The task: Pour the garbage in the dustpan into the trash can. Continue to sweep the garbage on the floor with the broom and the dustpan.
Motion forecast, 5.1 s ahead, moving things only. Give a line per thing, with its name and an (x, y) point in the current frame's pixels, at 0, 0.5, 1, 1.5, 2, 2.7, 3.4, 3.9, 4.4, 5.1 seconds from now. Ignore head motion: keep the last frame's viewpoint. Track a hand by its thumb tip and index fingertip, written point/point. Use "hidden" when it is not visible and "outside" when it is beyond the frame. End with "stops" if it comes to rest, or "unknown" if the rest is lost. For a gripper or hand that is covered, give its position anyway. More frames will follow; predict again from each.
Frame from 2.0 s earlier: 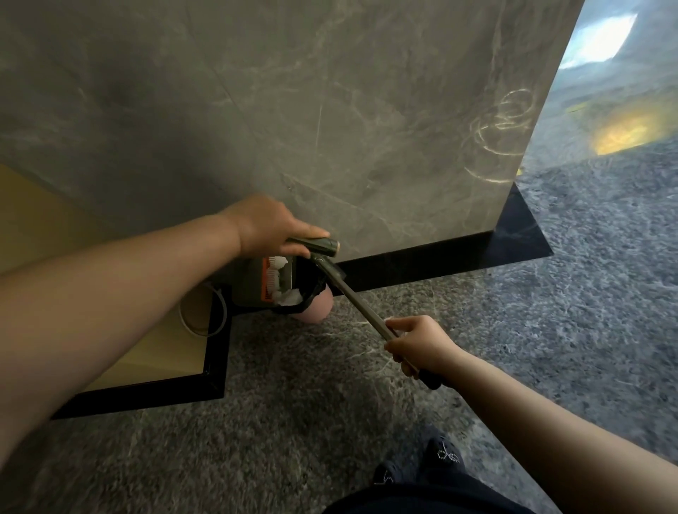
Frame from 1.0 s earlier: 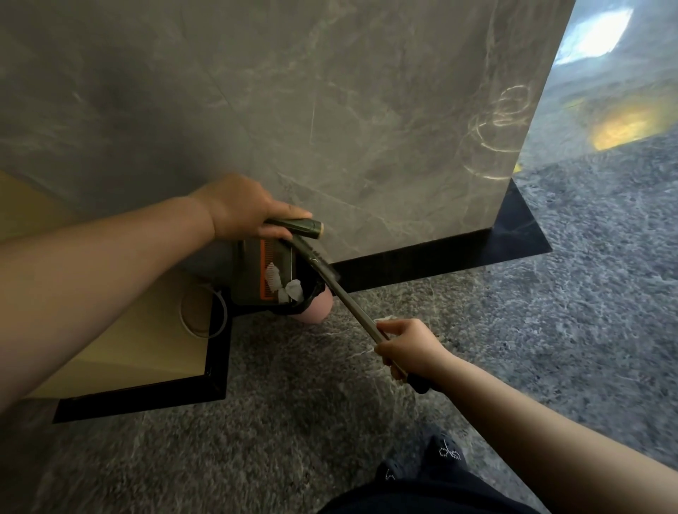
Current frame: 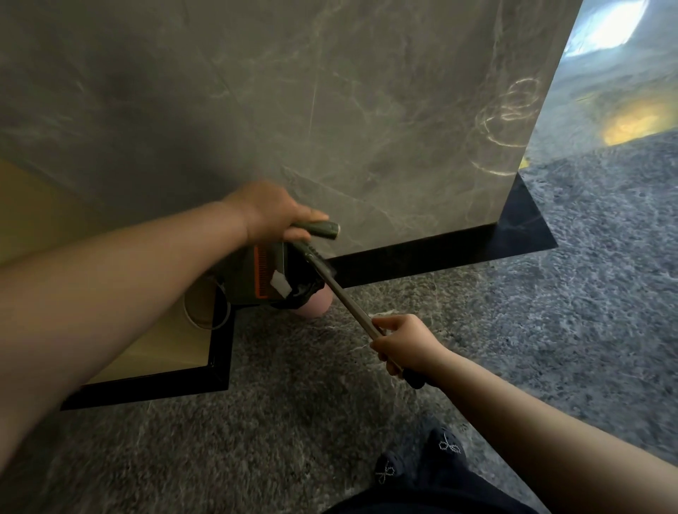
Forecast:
green dustpan with orange comb: (255, 273) (253, 270) (207, 323) outside outside outside outside outside hidden hidden
long-handled broom: (335, 288) (335, 283) (300, 293) (235, 395) outside outside outside outside hidden hidden
left hand: (314, 229)/(333, 206) (289, 213)/(305, 186) (166, 227)/(161, 185) (47, 421)/(36, 369) outside outside unknown
right hand: (378, 343)/(368, 317) (379, 342)/(374, 313) (362, 355)/(357, 324) (321, 444)/(312, 404) outside outside outside outside outside unknown

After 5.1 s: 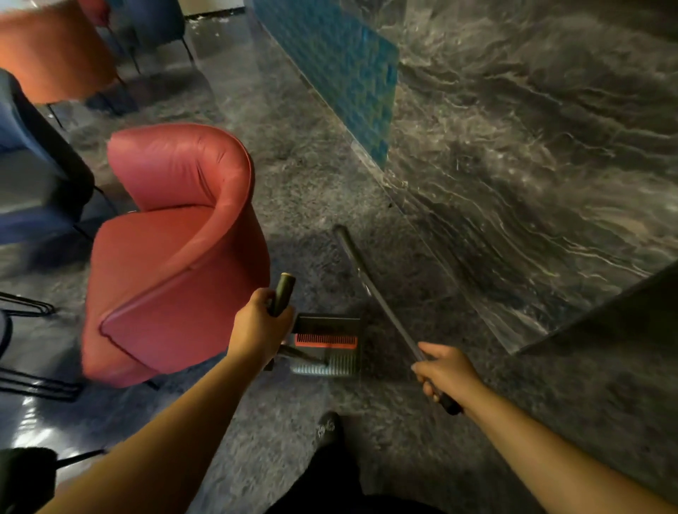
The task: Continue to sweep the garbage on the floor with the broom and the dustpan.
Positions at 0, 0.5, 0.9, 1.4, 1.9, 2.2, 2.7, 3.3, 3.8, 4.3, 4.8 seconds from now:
green dustpan with orange comb: (324, 346) (315, 225) (314, 161) (285, 100) (250, 70) (238, 49) (217, 25) (209, 8) outside outside outside
long-handled broom: (376, 295) (344, 182) (343, 133) (306, 93) (274, 59) (257, 38) (233, 24) (226, 4) outside outside outside
left hand: (290, 308)/(279, 296) (301, 196)/(290, 188) (297, 139)/(287, 134) (264, 83)/(254, 83) (235, 54)/(226, 54) (222, 34)/(214, 35) (203, 13)/(196, 13) outside outside outside outside
right hand: (415, 371)/(420, 344) (373, 230)/(378, 220) (370, 162)/(368, 160) (333, 111)/(333, 110) (296, 73)/(296, 75) (281, 51)/(281, 53) (255, 34)/(256, 36) (241, 13)/(242, 16) outside outside outside

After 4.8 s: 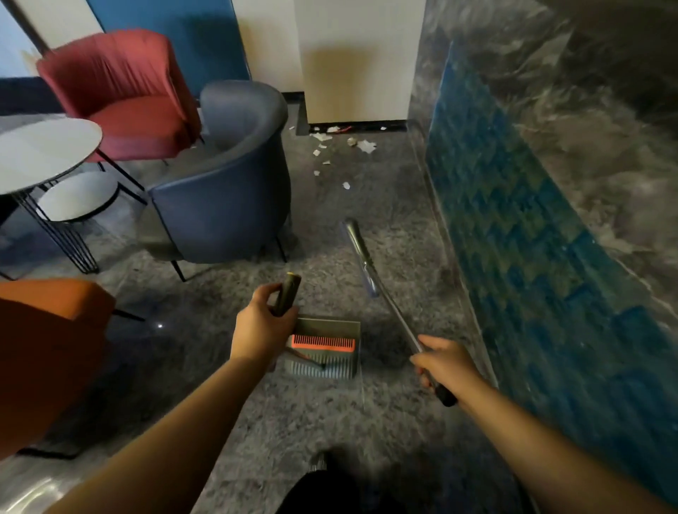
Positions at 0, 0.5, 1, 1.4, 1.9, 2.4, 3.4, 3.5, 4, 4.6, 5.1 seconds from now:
green dustpan with orange comb: (322, 348) (328, 202) (346, 128) (342, 101) (340, 84) (339, 77) (328, 76) (327, 76) (315, 64) (311, 68) (305, 66)
long-handled broom: (381, 288) (368, 185) (378, 120) (370, 98) (369, 84) (369, 99) (349, 92) (349, 87) (347, 76) (329, 86) (327, 81)
small oval white paper scrap: (346, 185) (346, 185) (346, 185) (346, 185) (346, 185) (346, 185) (333, 74) (331, 75) (319, 64) (314, 68) (309, 66)
left hand: (297, 305)/(280, 283) (310, 178)/(307, 156) (334, 108)/(328, 96) (330, 85)/(326, 75) (331, 73)/(329, 66) (329, 72)/(331, 58) (321, 64)/(318, 58) (316, 65)/(314, 57) (303, 57)/(303, 44) (298, 58)/(295, 50) (293, 56)/(291, 48)
right hand: (413, 360)/(420, 336) (389, 227)/(395, 219) (401, 148)/(399, 146) (393, 117)/(390, 118) (387, 96)/(386, 99) (388, 100)/(387, 104) (373, 95)/(373, 102) (371, 92)/(370, 97) (363, 78)/(364, 83) (351, 82)/(349, 90) (348, 80)/(347, 86)

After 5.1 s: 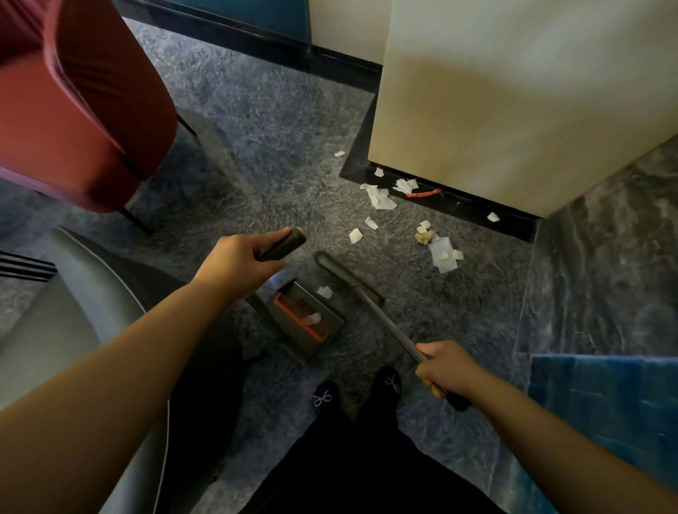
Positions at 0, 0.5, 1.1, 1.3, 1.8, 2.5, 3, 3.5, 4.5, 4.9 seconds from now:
green dustpan with orange comb: (299, 320) (277, 329) (274, 326) (289, 301) (339, 212) (330, 181) (328, 182) (317, 192) (362, 158) (357, 120)
long-handled broom: (371, 303) (359, 328) (353, 309) (369, 285) (417, 207) (377, 213) (400, 197) (386, 217) (430, 176) (430, 152)
large torn white paper: (378, 197) (378, 197) (378, 197) (378, 197) (378, 197) (378, 197) (378, 197) (378, 197) (378, 197) (390, 128)
small oval white paper scrap: (311, 319) (288, 328) (288, 324) (303, 299) (352, 209) (342, 179) (339, 183) (328, 193) (373, 158) (367, 121)
small white paper scrap: (324, 291) (313, 297) (276, 317) (291, 293) (342, 205) (332, 175) (329, 176) (319, 186) hidden hidden
square white paper scrap: (355, 235) (355, 235) (355, 235) (355, 235) (355, 235) (352, 214) (346, 175) (334, 186) (377, 150) (370, 113)
narrow white paper scrap: (371, 224) (371, 224) (371, 224) (371, 224) (371, 224) (371, 224) (371, 224) (370, 211) (368, 145) (362, 109)
left hand: (278, 262)/(286, 224) (265, 264)/(275, 228) (251, 263)/(259, 225) (258, 244)/(259, 207) (321, 160)/(325, 128) (316, 127)/(318, 99) (314, 140)/(320, 110) (301, 129)/(309, 102) (338, 104)/(344, 73) (351, 69)/(360, 40)
right hand: (421, 371)/(418, 344) (418, 385)/(408, 358) (409, 378)/(406, 349) (418, 360)/(418, 335) (457, 260)/(457, 245) (422, 253)/(419, 244) (436, 250)/(433, 241) (430, 272)/(423, 269) (466, 235)/(464, 222) (454, 198)/(455, 201)

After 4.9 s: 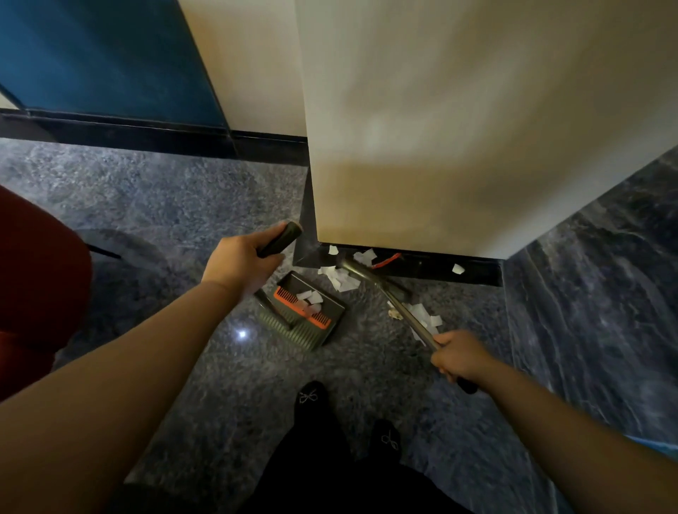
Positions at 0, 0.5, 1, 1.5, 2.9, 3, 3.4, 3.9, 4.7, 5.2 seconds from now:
green dustpan with orange comb: (302, 312) (276, 278) (271, 277) (273, 275) (287, 274) (289, 274) (285, 273) (290, 259) (307, 260) (305, 260)
long-handled broom: (392, 299) (351, 291) (341, 284) (340, 285) (344, 284) (343, 281) (351, 272) (369, 258) (375, 270) (396, 245)
red strip: (387, 262) (387, 262) (387, 262) (387, 262) (387, 262) (387, 262) (387, 262) (387, 262) (359, 235) (355, 240)
large torn white paper: (340, 279) (310, 285) (316, 282) hidden (298, 273) (298, 274) (302, 279) (315, 264) (306, 270) (305, 271)
crumpled yellowish scrap: (395, 313) (395, 313) (395, 313) (395, 313) (395, 313) (395, 313) (395, 313) (395, 313) (381, 324) (377, 324)
left hand: (279, 254)/(280, 219) (260, 222)/(266, 193) (256, 230)/(261, 199) (258, 224)/(263, 195) (267, 229)/(267, 200) (267, 230)/(265, 200) (261, 234)/(261, 203) (268, 225)/(267, 196) (283, 224)/(285, 194) (283, 226)/(285, 196)
right hand: (437, 363)/(436, 354) (399, 352)/(389, 355) (396, 355)/(381, 349) (417, 346)/(409, 339) (400, 323)/(392, 313) (412, 326)/(394, 317) (422, 322)/(413, 316) (425, 307)/(413, 301) (433, 317)/(431, 315) (449, 303)/(434, 296)

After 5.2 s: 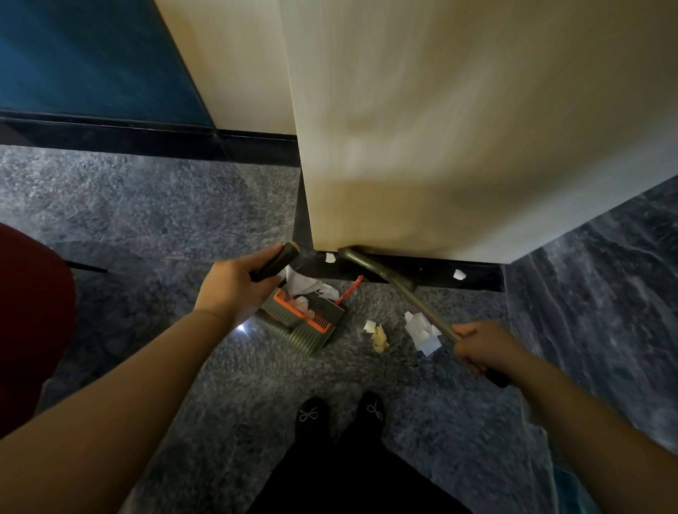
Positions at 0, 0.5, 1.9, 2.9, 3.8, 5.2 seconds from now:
green dustpan with orange comb: (302, 315) (321, 307) (281, 318) (249, 321) (229, 317) (233, 352)
long-handled broom: (400, 286) (410, 296) (355, 289) (329, 297) (289, 269) (314, 332)
red strip: (350, 290) (350, 290) (314, 305) (283, 309) (261, 301) (269, 342)
large torn white paper: (302, 283) (323, 275) (274, 285) (240, 290) (222, 288) (222, 324)
left hand: (276, 277)/(277, 242) (301, 268)/(303, 234) (243, 284)/(240, 249) (211, 279)/(201, 246) (201, 280)/(194, 245) (207, 289)/(205, 254)
right hand: (460, 356)/(443, 346) (466, 353)/(458, 353) (413, 345)/(405, 326) (399, 348)/(383, 333) (342, 297)/(337, 279) (390, 372)/(375, 351)

